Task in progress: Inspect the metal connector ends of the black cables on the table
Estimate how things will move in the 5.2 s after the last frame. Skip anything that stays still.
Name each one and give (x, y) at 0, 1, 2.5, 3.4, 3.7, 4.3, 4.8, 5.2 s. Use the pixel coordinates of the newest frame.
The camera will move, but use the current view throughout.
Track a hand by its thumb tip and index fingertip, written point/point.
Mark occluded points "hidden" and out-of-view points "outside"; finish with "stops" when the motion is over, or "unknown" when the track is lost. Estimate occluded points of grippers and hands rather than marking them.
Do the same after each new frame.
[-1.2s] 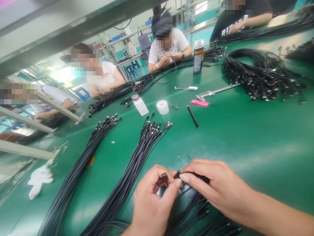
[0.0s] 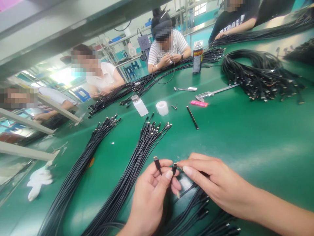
black cable with metal connector: (170, 187) (174, 187) (180, 192) (181, 197) stops
black cable with metal connector: (161, 174) (164, 177) (170, 180) (172, 192) (172, 194) stops
left hand: (171, 169)/(173, 164) (175, 172)/(180, 172) (184, 177)/(183, 176) (175, 173)/(177, 166) (176, 176)/(179, 166) stops
right hand: (183, 170)/(179, 190) (183, 175)/(173, 190) (183, 174)/(181, 176) (186, 174)/(179, 183) (186, 174)/(172, 177) (186, 176)/(173, 179) stops

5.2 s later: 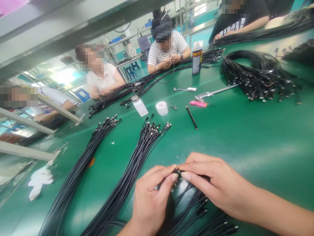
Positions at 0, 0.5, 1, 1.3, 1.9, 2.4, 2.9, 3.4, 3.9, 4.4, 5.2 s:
black tweezers: (203, 177) (203, 173) (202, 173) (202, 174) (203, 173) (203, 163) (201, 178) (201, 181) (200, 181) (201, 182) (202, 178)
left hand: (175, 176)/(180, 167) (174, 173)/(177, 168) (178, 175)/(180, 170) (179, 176)/(181, 172) (180, 177)/(182, 172) (172, 167)/(175, 163) (177, 174)/(173, 173) (175, 176)/(177, 176) (175, 176)/(178, 177) (175, 177)/(178, 178) (177, 177)/(177, 174)
right hand: (184, 173)/(173, 179) (185, 168)/(182, 182) (186, 171)/(192, 179) (185, 170)/(192, 179) (185, 168)/(192, 177) (188, 159)/(177, 153) (183, 174)/(174, 181) (183, 177)/(178, 187) (184, 177)/(177, 186) (184, 177)/(176, 185) (185, 174)/(185, 189)

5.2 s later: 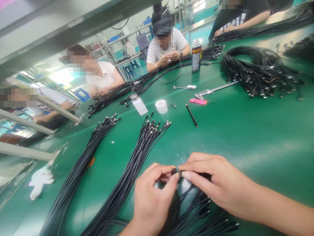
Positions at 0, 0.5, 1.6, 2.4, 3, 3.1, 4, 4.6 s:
black tweezers: (203, 176) (203, 176) (203, 177) (206, 150) (201, 138) (193, 141) (184, 193) (206, 135)
black cable with metal connector: (177, 194) (178, 195) (179, 195) (179, 198) (183, 196) hidden hidden hidden
bunch of black cables: hidden hidden hidden hidden hidden hidden (132, 158) (152, 171)
left hand: (177, 176)/(177, 173) (178, 177)/(180, 174) (178, 177)/(182, 175) (181, 177)/(180, 178) (189, 198)/(192, 189) (161, 168)/(161, 158) (140, 153)/(142, 151) (176, 162)/(169, 161)
right hand: (185, 172)/(186, 187) (184, 173)/(181, 187) (185, 175)/(182, 189) (191, 146)/(186, 150) (189, 144)/(187, 139) (185, 147)/(184, 144) (188, 218)/(180, 216) (193, 131)/(189, 128)

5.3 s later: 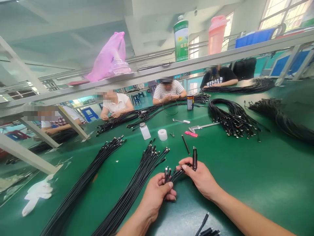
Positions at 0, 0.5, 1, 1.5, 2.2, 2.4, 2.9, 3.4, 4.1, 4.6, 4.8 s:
black tweezers: (195, 159) (184, 160) (182, 164) (190, 155) (193, 154) (194, 155) (183, 172) (182, 175) (186, 162) stops
bunch of black cables: (166, 185) (159, 185) (163, 186) (166, 186) (165, 185) (162, 186) (161, 187) (163, 187) (167, 187) (164, 186) (160, 182)
left hand: (176, 183)/(173, 181) (164, 185)/(167, 181) (175, 190)/(172, 185) (174, 181)/(174, 184) (172, 189)/(172, 182) (167, 190)/(172, 180) (168, 188)/(172, 174) (172, 187)/(174, 180) (178, 194)/(174, 185) (175, 190)/(171, 179) (169, 178)/(167, 176)
right hand: (181, 164)/(180, 164) (172, 165)/(171, 164) (172, 168)/(167, 165) (178, 161)/(172, 159) (182, 158)/(178, 159) (183, 159)/(180, 159) (174, 175)/(170, 178) (171, 182)/(169, 180) (176, 165)/(174, 166) (177, 164)/(177, 167) (178, 165)/(179, 169)

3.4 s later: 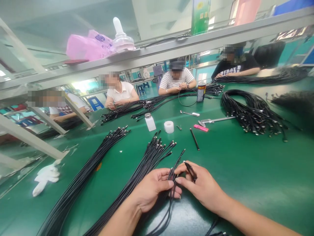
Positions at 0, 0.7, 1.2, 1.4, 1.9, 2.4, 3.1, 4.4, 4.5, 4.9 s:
black tweezers: (191, 172) (196, 158) (197, 157) (196, 156) (191, 163) (197, 155) (203, 158) (192, 176) (193, 177) (195, 179)
bunch of black cables: (169, 184) (174, 184) (169, 182) (166, 177) (168, 183) (175, 186) (170, 184) (162, 183) stops
left hand: (180, 185)/(181, 177) (187, 194)/(181, 182) (183, 188)/(178, 175) (176, 174)/(173, 171) (179, 179)/(179, 182) (187, 188)/(185, 187) (181, 185)/(181, 179) (174, 170)/(175, 174) (174, 170)/(175, 174) (176, 172)/(175, 177)
right hand: (178, 178)/(175, 176) (184, 160)/(181, 161) (186, 159)/(185, 163) (186, 160)/(187, 165) (177, 172)/(182, 173) (185, 156)/(180, 152) (189, 166)/(187, 172) (186, 176)/(176, 175) (186, 176)/(176, 173) (185, 176)/(177, 180)

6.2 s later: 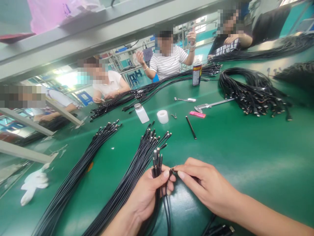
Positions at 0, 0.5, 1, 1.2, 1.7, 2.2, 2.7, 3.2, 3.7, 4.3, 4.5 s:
bunch of black cables: (158, 182) (157, 182) (156, 181) (155, 178) (156, 179) (157, 180) (158, 180) (157, 178) (159, 178) (163, 178) (162, 177)
black cable with metal connector: (166, 192) (165, 191) (164, 191) (166, 193) (166, 197) (167, 199) (167, 199) (167, 197) (169, 198) (177, 196) (190, 199)
left hand: (171, 171)/(172, 177) (169, 169)/(170, 175) (171, 171)/(169, 167) (172, 171)/(168, 167) (172, 173)/(170, 171) (172, 174)/(170, 171) (172, 175)/(171, 171) (172, 174)/(168, 169) (174, 174)/(170, 170) (177, 176)/(175, 174) (175, 173)/(174, 170)
right hand: (180, 175)/(169, 181) (181, 170)/(174, 177) (183, 169)/(171, 166) (182, 172)/(171, 166) (179, 176)/(167, 173) (179, 177)/(167, 172) (180, 177)/(169, 176) (182, 172)/(174, 178) (181, 175)/(170, 176) (181, 174)/(183, 182) (183, 169)/(191, 180)

